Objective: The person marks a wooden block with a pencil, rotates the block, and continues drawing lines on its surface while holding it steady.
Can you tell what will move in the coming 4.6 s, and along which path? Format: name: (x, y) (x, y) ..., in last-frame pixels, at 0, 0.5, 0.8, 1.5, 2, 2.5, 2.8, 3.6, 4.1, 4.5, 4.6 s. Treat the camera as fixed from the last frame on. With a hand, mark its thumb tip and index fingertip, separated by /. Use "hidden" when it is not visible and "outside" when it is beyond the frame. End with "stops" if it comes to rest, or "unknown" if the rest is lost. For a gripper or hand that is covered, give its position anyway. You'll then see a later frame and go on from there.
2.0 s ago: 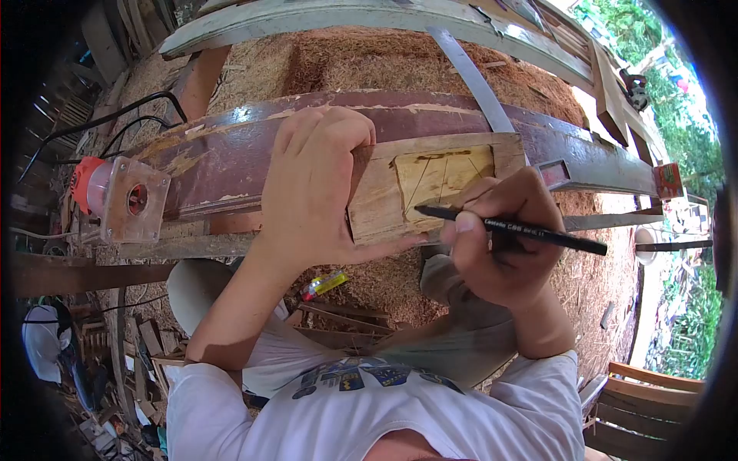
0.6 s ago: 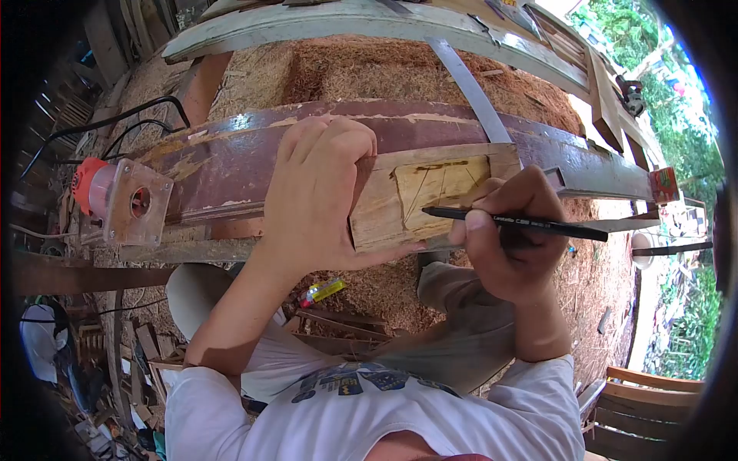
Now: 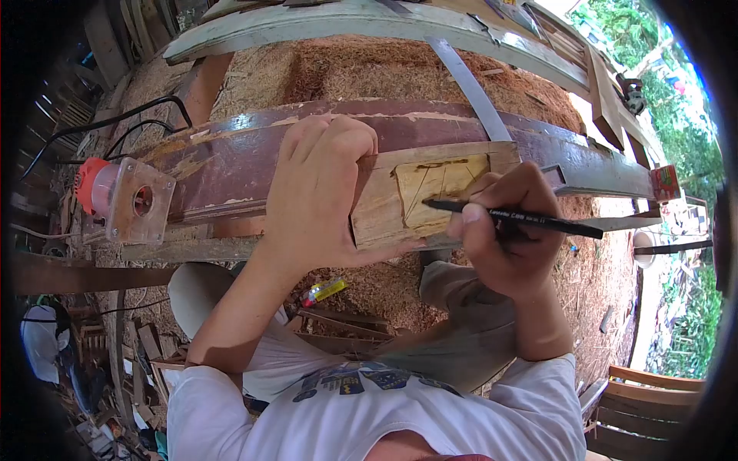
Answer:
wooden block with recess: (434, 194) (433, 193) (433, 193) (434, 193) (434, 193) (434, 194) (434, 192) (433, 177) stops
black pen: (513, 216) (517, 210) (521, 203) (523, 199) (526, 195) (525, 192) (534, 193) (523, 104) (518, 151) (506, 150) (505, 149)
left hand: (407, 228)/(377, 144) (410, 228)/(377, 143) (410, 228)/(376, 144) (411, 230)/(378, 146) (413, 231)/(377, 147) (412, 231)/(379, 147) (411, 232)/(379, 147) (407, 271)/(394, 165) (411, 271)/(412, 109) stops
right hand: (460, 209)/(476, 205) (463, 203)/(480, 201) (479, 190)/(492, 190) (471, 188)/(490, 189) (484, 178)/(502, 180) (484, 179)/(498, 177) (493, 177)/(508, 173) (492, 81)/(505, 75) (489, 144)/(499, 152) (473, 142)/(484, 149) (473, 143)/(483, 149)

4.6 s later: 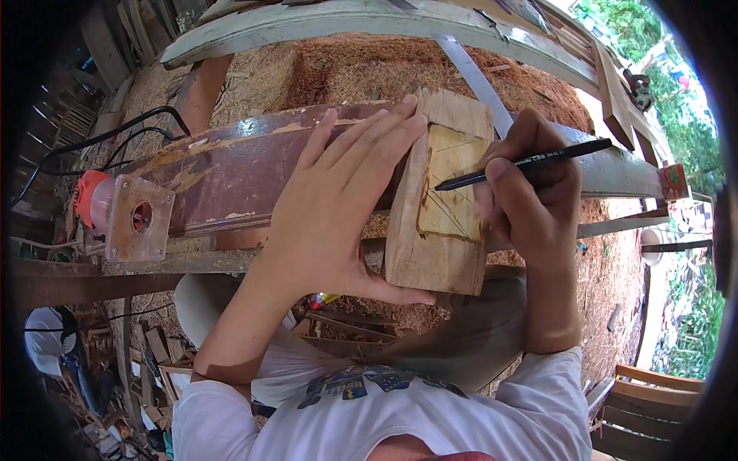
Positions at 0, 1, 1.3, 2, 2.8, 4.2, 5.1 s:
black pen: (525, 164) (521, 166) (522, 167) (524, 159) (524, 155) (525, 147) (509, 204)
right hand: (490, 157)/(501, 162) (485, 159)/(497, 163) (485, 156)/(499, 164) (487, 151)/(501, 160) (491, 143)/(502, 153) (496, 134)/(503, 145) (445, 286)/(503, 148)

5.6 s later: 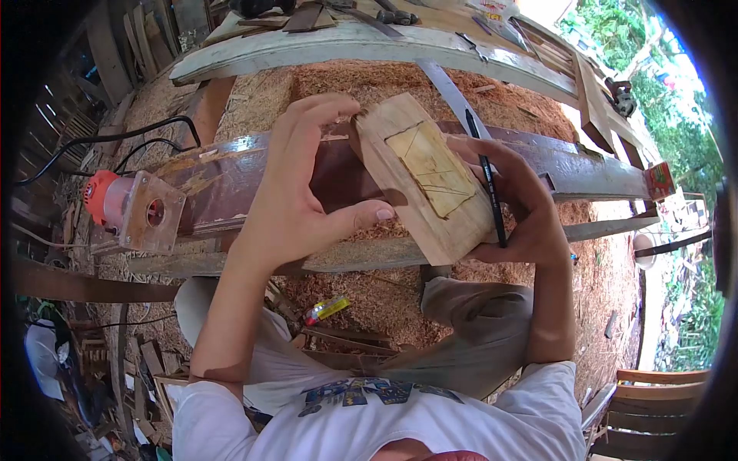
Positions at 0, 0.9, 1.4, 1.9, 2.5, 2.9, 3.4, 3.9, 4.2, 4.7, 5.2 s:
wooden block with recess: (427, 179) (399, 213) (390, 214) (389, 216) (390, 217) (391, 216) (393, 216) (394, 217) (394, 216) (395, 196) (397, 194)
black pen: (488, 177) (510, 203) (479, 211) (473, 224) (473, 217) (471, 220) (477, 187) (477, 184) (478, 185) (479, 168) (492, 149)
left hand: (387, 221)/(359, 112) (374, 247)/(369, 124) (374, 247)/(370, 131) (374, 249)/(370, 131) (374, 249)/(370, 132) (375, 248)/(371, 132) (374, 249)/(370, 133) (373, 249)/(370, 133) (372, 250)/(369, 132) (358, 198)/(361, 109) (357, 162)/(360, 108)
right hand: (465, 255)/(470, 139) (508, 209)/(475, 184) (457, 220)/(446, 202) (442, 232)/(452, 217) (443, 225)/(452, 212) (448, 212)/(457, 202) (453, 187)/(462, 175) (455, 181)/(463, 172) (459, 175)/(464, 169) (493, 160)/(480, 158) (486, 142)/(456, 131)

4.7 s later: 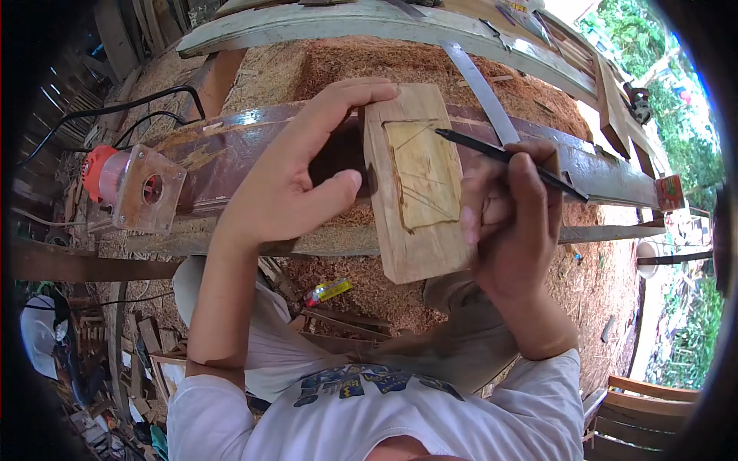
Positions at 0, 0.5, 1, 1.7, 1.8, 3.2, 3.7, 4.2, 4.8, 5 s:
wooden block with recess: (420, 182) (420, 180) (394, 200) (412, 153) stops
black pen: (512, 160) (527, 142) (509, 206) (562, 178) (562, 183) (509, 197) (502, 202) stops
left hand: (378, 181)/(386, 85) (378, 141)/(384, 83) (366, 160)/(391, 108) (381, 261)/(392, 108) (387, 257)/(396, 106) (384, 229)/(391, 113) stops
right hand: (528, 154)/(514, 150) (522, 134)/(489, 119) (501, 212)/(476, 168) (561, 177)/(547, 148) (563, 180)/(548, 153) (467, 188)/(481, 172) (464, 188)/(477, 175) (455, 192)/(468, 178) (473, 185)/(485, 176) (459, 193)/(477, 180)

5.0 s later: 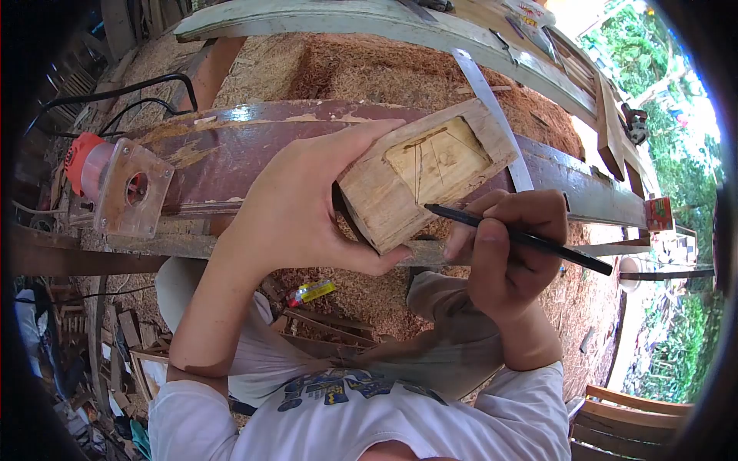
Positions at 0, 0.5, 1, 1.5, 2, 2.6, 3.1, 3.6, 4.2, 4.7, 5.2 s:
black pen: (519, 236) (520, 233) (520, 234) (528, 228) (537, 214) (546, 209) (546, 210) (557, 199) stops
right hand: (471, 221)/(491, 210) (471, 221)/(491, 206) (480, 215)/(496, 207) (502, 204)/(509, 197) (509, 196)/(514, 191) (515, 188)/(522, 184) (522, 180)/(529, 179) (531, 175)/(538, 174) stops

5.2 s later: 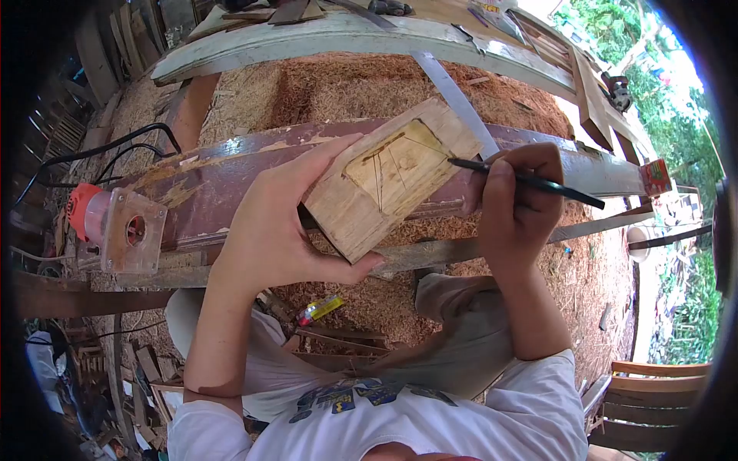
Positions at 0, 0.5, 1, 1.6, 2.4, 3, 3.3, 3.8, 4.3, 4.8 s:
black pen: (527, 179) (524, 184) (529, 186) (521, 180) (521, 179) (517, 193) (513, 203) (514, 197) (505, 222) (508, 213)
right hand: (497, 159)/(502, 160) (490, 166)/(498, 166) (504, 163)/(507, 163) (485, 157)/(492, 160) (487, 161)/(493, 161) (482, 171)/(487, 171) (481, 175)/(486, 173) (480, 177)/(487, 174) (463, 195)/(476, 192) (466, 191)/(482, 188)

